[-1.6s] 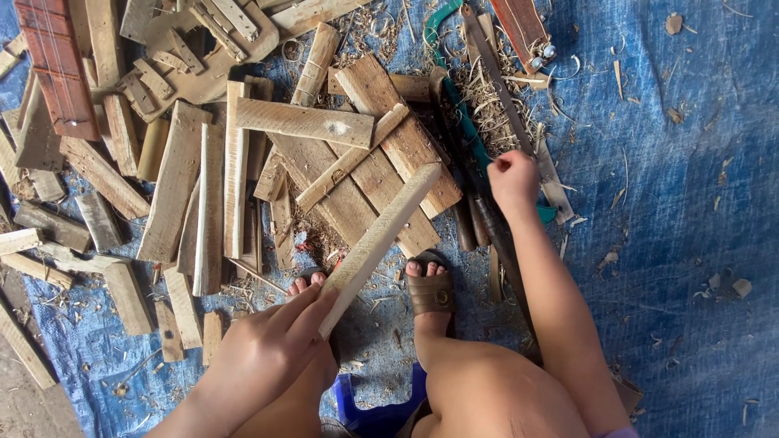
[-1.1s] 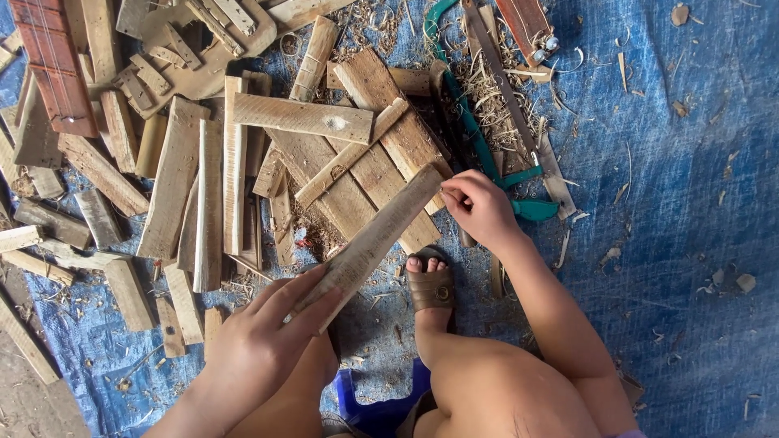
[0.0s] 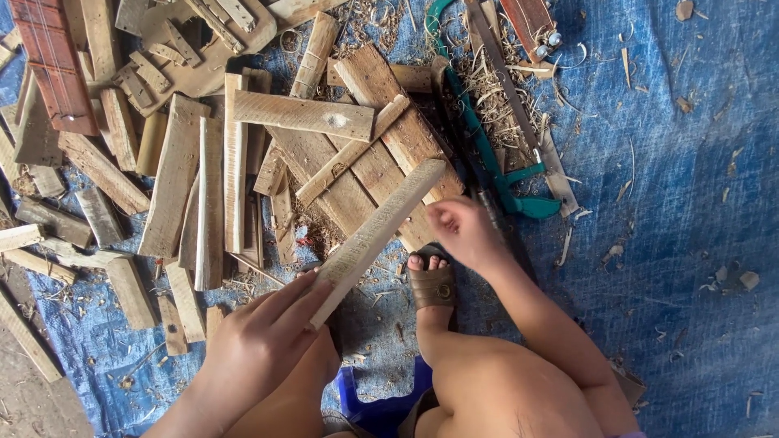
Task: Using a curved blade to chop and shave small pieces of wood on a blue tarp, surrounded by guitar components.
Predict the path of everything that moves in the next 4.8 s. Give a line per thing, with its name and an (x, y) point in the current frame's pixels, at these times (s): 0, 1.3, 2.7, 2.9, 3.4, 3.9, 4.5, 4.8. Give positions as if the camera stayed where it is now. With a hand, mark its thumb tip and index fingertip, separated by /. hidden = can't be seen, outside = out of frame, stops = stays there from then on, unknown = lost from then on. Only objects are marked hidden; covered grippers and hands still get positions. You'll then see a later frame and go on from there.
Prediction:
left hand: (311, 330)/(324, 283) (312, 330)/(315, 286) (317, 314)/(306, 274) (317, 313)/(307, 275) (316, 312)/(305, 275) (317, 313)/(305, 276) (325, 312)/(315, 271) (323, 312)/(310, 273)
right hand: (429, 218)/(428, 212) (411, 215)/(407, 215) (406, 213)/(403, 209) (406, 216)/(401, 211) (426, 195)/(425, 193) (409, 201)/(412, 186) (413, 196)/(415, 198) (433, 182)/(433, 182)

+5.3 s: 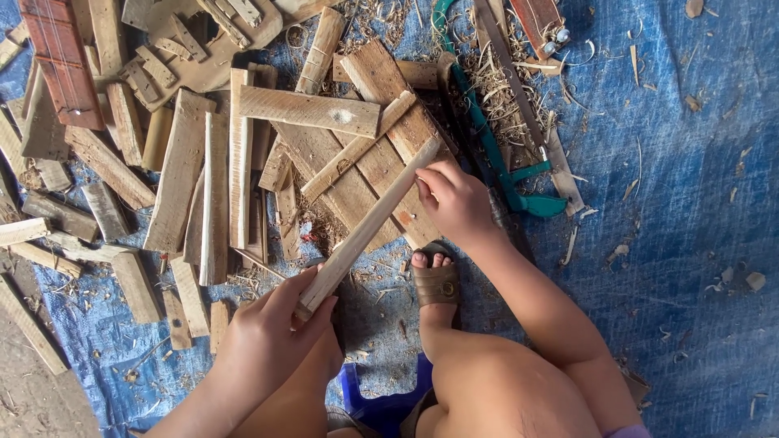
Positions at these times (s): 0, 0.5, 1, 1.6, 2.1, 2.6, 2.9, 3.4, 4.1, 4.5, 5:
long tapered wooden stick: (370, 226) (370, 226) (369, 226) (369, 226) (367, 227) (367, 225) (368, 227) (371, 227) (347, 221) (350, 221) (369, 226)
long-handled curved billhook: (497, 203) (497, 203) (497, 203) (497, 203) (497, 203) (497, 203) (497, 203) (497, 203) (497, 203) (508, 209) (499, 245)
left hand: (323, 308)/(314, 270) (324, 307)/(313, 271) (320, 305)/(310, 272) (319, 306)/(309, 272) (316, 307)/(306, 275) (320, 306)/(308, 272) (322, 305)/(310, 272) (321, 307)/(309, 270) (290, 299)/(274, 263) (297, 294)/(279, 257) (328, 279)/(311, 250)
right hand: (427, 182)/(421, 169) (420, 181)/(424, 184) (461, 164)/(461, 159) (433, 173)/(435, 171) (495, 154)/(502, 139) (428, 177)/(422, 167) (426, 177)/(422, 171) (435, 171)/(438, 179) (530, 196)/(550, 166) (488, 209)/(505, 205) (469, 254)/(458, 254)

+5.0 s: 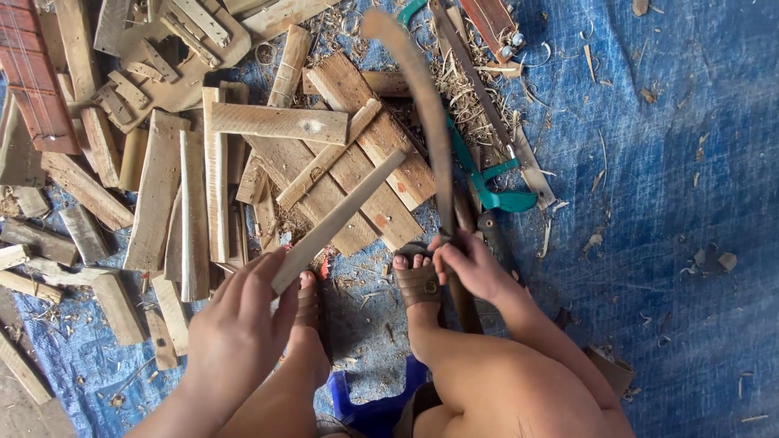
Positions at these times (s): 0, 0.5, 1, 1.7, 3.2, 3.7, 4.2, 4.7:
long tapered wooden stick: (331, 226) (348, 227) (354, 225) (350, 237) (347, 246) (356, 243) (362, 248) (366, 251)
long-handled curved billhook: (448, 231) (420, 249) (438, 239) (435, 235) (434, 266) (452, 256) stops
left hand: (294, 281)/(273, 253) (334, 279)/(305, 273) (343, 281)/(317, 284) (341, 287)/(318, 293) (320, 308)/(303, 296) (324, 324)/(314, 316) (326, 336)/(332, 327) (336, 340)/(341, 327)
right hand: (441, 251)/(432, 251) (435, 262)/(441, 269) (435, 254)/(437, 263) (440, 239)/(445, 260) (440, 272)/(441, 284) (451, 264)/(458, 275) (460, 262)/(466, 274) (455, 259)/(459, 269)

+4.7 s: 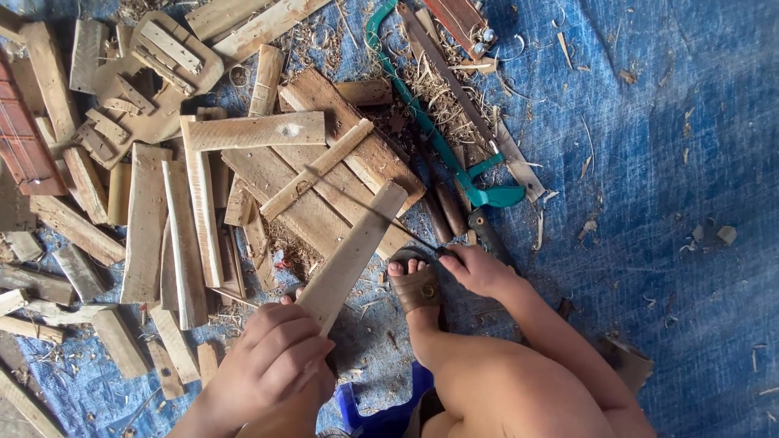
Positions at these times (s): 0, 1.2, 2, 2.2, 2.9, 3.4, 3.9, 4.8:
long tapered wooden stick: (348, 259) (342, 259) (342, 259) (343, 262) (313, 262) (120, 239) (146, 239) (133, 234)
long-handled curved billhook: (438, 252) (414, 262) (417, 254) (429, 229) (437, 225) (471, 185) (478, 175) (500, 195)
left hand: (324, 350)/(327, 337) (323, 350)/(327, 334) (329, 351)/(331, 334) (328, 351)/(330, 336) (276, 334)/(260, 315) outside/(5, 311) (133, 314)/(141, 312) (252, 257)/(249, 242)
right hand: (447, 261)/(451, 270) (420, 274)/(433, 271) (419, 262)/(429, 262) (429, 234)/(439, 244) (440, 234)/(443, 238) (471, 191)/(492, 194) (474, 182)/(503, 183) (481, 193)/(496, 180)

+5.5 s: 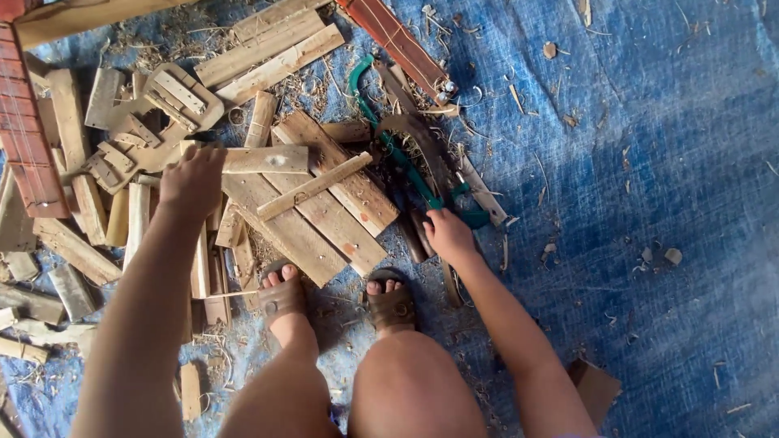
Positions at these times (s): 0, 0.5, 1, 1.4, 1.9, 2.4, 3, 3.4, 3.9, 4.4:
flat wooden slat with a pale knot: (247, 159) (255, 150) (318, 215) (321, 217) (319, 216) (320, 219) (326, 215) stops
chisel with brown wooden handle: (415, 215) (415, 215) (421, 217) (389, 215) (359, 200) (347, 203) (370, 213) (381, 195) (369, 195) (364, 205)
left hand: (214, 176)/(219, 157) (242, 183)/(230, 151) (314, 254)/(302, 220) (324, 246)/(312, 217) (321, 243)/(317, 211) (324, 247)/(320, 211) (326, 244)/(321, 208) stops
right hand: (428, 225)/(430, 216) (414, 237)/(430, 227) (433, 246)/(440, 218) (413, 230)/(398, 203) (380, 196)/(361, 192) (360, 196)/(351, 193) (376, 228)/(386, 209) (394, 202)/(413, 180) (380, 202)/(410, 196) (375, 215)/(402, 217)

